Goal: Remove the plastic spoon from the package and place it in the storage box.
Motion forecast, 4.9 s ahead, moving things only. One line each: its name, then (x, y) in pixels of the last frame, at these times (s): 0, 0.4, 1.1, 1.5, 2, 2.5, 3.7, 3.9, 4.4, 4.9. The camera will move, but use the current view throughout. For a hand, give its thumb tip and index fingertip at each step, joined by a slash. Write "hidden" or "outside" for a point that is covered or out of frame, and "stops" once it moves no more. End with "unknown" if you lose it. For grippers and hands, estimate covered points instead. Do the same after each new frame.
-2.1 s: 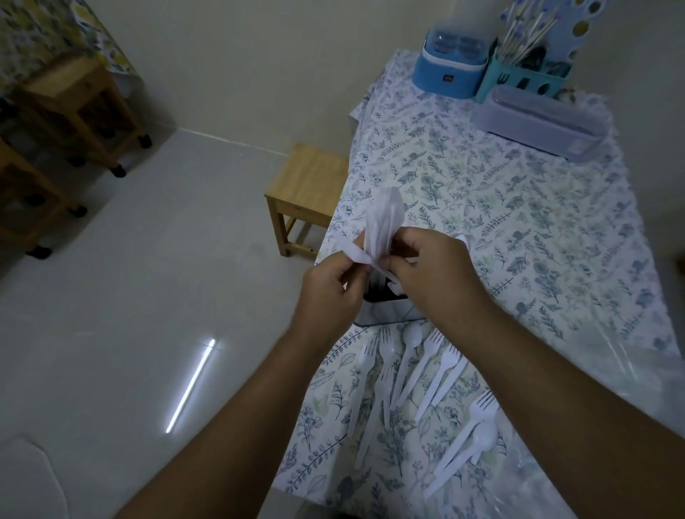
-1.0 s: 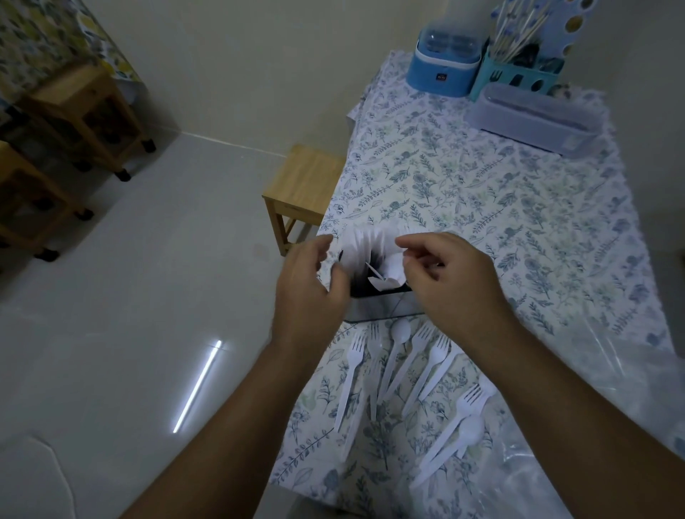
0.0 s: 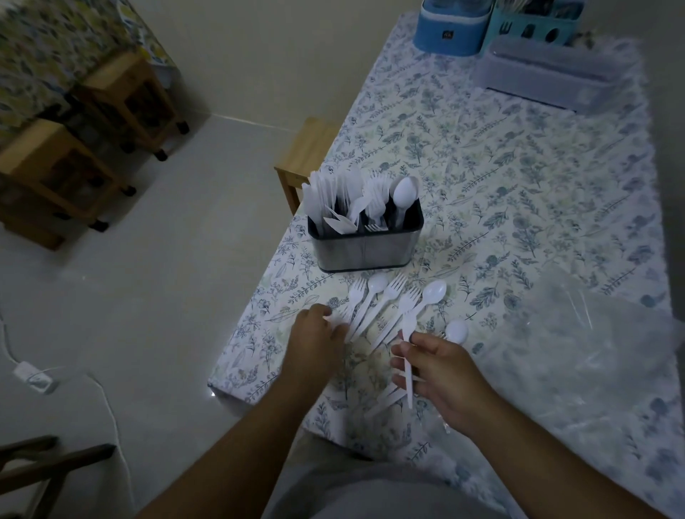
white plastic fork: (409, 355) (388, 339) (396, 360) (407, 341) (432, 370) (432, 362) (474, 380) (466, 385) (451, 371) (452, 360)
white plastic fork: (335, 320) (372, 343) (397, 362) (407, 342) (430, 371) (430, 362) (470, 380) (462, 384) (447, 370) (448, 359)
white plastic fork: (352, 304) (352, 304) (341, 312) (404, 331) (430, 371) (430, 362) (470, 380) (462, 384) (447, 370) (449, 359)
white plastic fork: (378, 307) (378, 307) (378, 307) (378, 307) (388, 297) (428, 358) (471, 380) (463, 384) (448, 370) (449, 359)
white plastic fork: (394, 318) (394, 318) (394, 318) (394, 318) (394, 318) (408, 304) (470, 380) (462, 384) (447, 370) (449, 359)
white plastic fork: (390, 390) (390, 390) (390, 390) (390, 390) (390, 390) (390, 390) (427, 355) (425, 348) (451, 369) (447, 347)
left hand: (343, 323)/(334, 316) (369, 308)/(361, 316) (339, 285)/(333, 294) (411, 315)/(408, 326) (383, 306)/(379, 298) (406, 320)/(414, 314) (411, 360)/(414, 352) (412, 350)/(417, 343) (438, 357)/(449, 345) (435, 353)/(442, 332)
right hand: (400, 347)/(400, 341) (379, 339)/(387, 329) (389, 354)/(386, 364) (399, 338)/(397, 351) (426, 350)/(427, 370) (431, 353)/(426, 367) (465, 371)/(458, 379) (457, 372)/(451, 379) (445, 362)/(438, 366) (448, 353)/(433, 348)

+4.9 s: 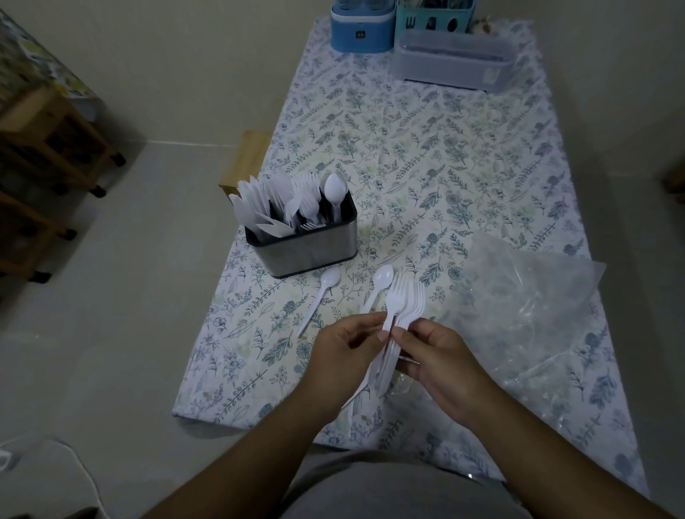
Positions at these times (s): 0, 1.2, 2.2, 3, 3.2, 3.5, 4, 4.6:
white plastic fork: (398, 336) (313, 182) (312, 196) hidden hidden hidden hidden hidden
white plastic fork: (398, 336) (313, 182) (312, 196) hidden hidden hidden hidden hidden
white plastic fork: (398, 336) (313, 182) (312, 196) hidden hidden hidden hidden hidden
white plastic fork: (398, 336) (309, 179) (307, 193) hidden hidden hidden hidden hidden
white plastic fork: (398, 336) (303, 175) (301, 189) hidden hidden hidden hidden hidden
white plastic fork: (387, 324) (284, 160) (283, 178) hidden hidden hidden hidden hidden
white plastic spoon: (318, 299) (318, 299) (318, 299) (318, 299) (318, 296) (317, 293) (317, 288) (431, 325)
left hand: (383, 333)/(387, 312) (306, 182)/(308, 159) (302, 225)/(298, 183) (295, 216)/(300, 188) (311, 267)/(314, 257) (307, 242)/(309, 225) (311, 302)/(307, 290) (375, 309)/(371, 305)
right hand: (396, 331)/(383, 329) (309, 182)/(311, 180) (326, 206)/(320, 175) (323, 206)/(323, 173) (323, 223)/(316, 190) (314, 188)/(307, 165) (350, 259)/(344, 248) (427, 320)/(414, 322)

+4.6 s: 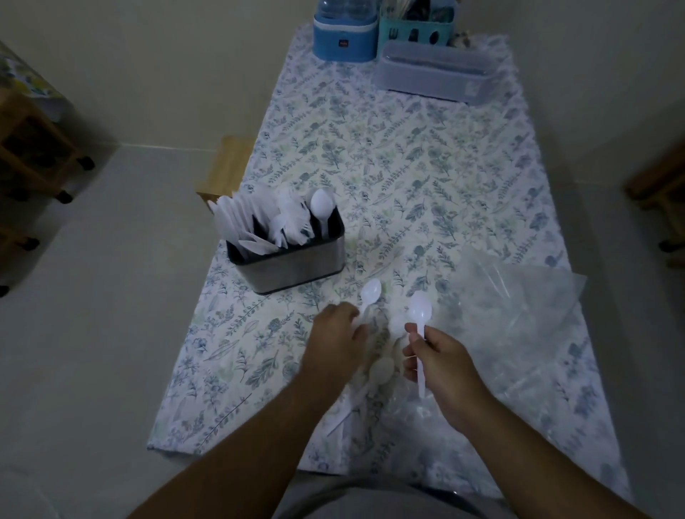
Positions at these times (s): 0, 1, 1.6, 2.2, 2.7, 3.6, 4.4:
white plastic spoon: (421, 342) (417, 367) (413, 371) (419, 357) (378, 322) (332, 197) (324, 207)
white plastic spoon: (363, 308) (429, 372) (423, 373) (428, 359) (379, 322) (330, 195) (324, 207)
white plastic spoon: (392, 342) (415, 365) (414, 371) (419, 357) (378, 322) (332, 197) (324, 207)
white plastic spoon: (363, 393) (372, 360) (411, 371) (420, 357) (378, 322) (332, 196) (324, 207)
left hand: (363, 325)/(359, 321) (378, 364)/(370, 369) (396, 356)/(408, 353) (407, 345)/(410, 337) (376, 310)/(383, 302) (315, 199)/(321, 184) (447, 401)/(459, 356)
right hand: (416, 337)/(404, 340) (421, 369)/(405, 373) (414, 373)/(406, 385) (424, 358)/(410, 345) (387, 322)/(381, 304) (332, 200)/(327, 194) (501, 389)/(492, 372)

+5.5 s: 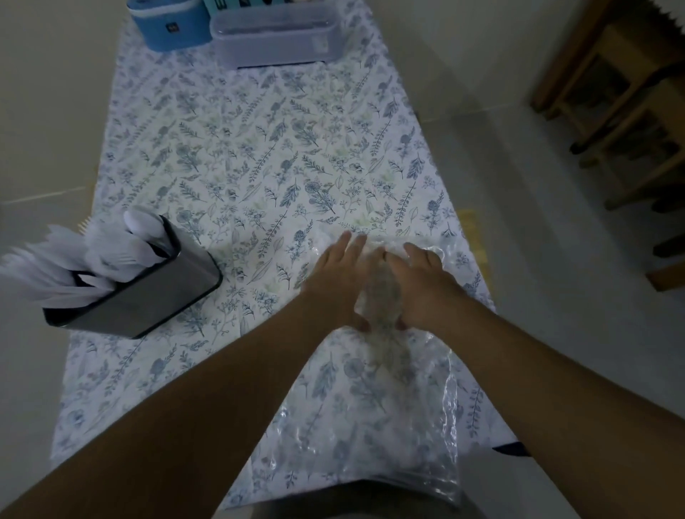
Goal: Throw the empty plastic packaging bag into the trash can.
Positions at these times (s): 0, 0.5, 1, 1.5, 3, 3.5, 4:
clear plastic bag: (377, 358) (386, 353) (392, 370) (386, 422) (427, 376) (626, 371) (555, 398)
left hand: (375, 326)/(367, 239) (333, 311)/(329, 300) (336, 303)/(337, 314) (317, 356)/(315, 335) (371, 329)/(374, 303) (635, 429)/(629, 398) (534, 387)/(526, 370)
right hand: (401, 324)/(387, 251) (439, 336)/(442, 313) (474, 339)/(468, 338) (459, 378)/(457, 356) (465, 391)/(474, 365) (644, 467)/(625, 442) (550, 406)/(559, 402)

